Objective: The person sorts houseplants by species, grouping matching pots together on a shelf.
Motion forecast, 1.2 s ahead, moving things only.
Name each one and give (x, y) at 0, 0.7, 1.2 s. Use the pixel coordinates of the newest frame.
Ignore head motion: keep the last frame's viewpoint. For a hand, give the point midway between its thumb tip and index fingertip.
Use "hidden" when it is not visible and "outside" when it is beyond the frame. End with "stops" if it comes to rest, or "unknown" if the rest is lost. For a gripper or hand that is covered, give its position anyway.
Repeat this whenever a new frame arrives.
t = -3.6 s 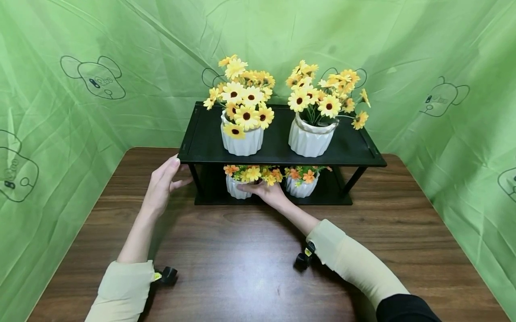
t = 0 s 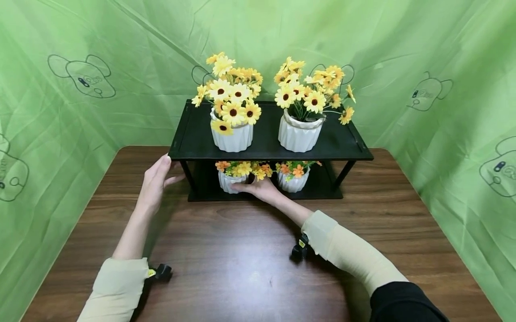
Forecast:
right hand: (233, 179) (237, 181) (243, 187)

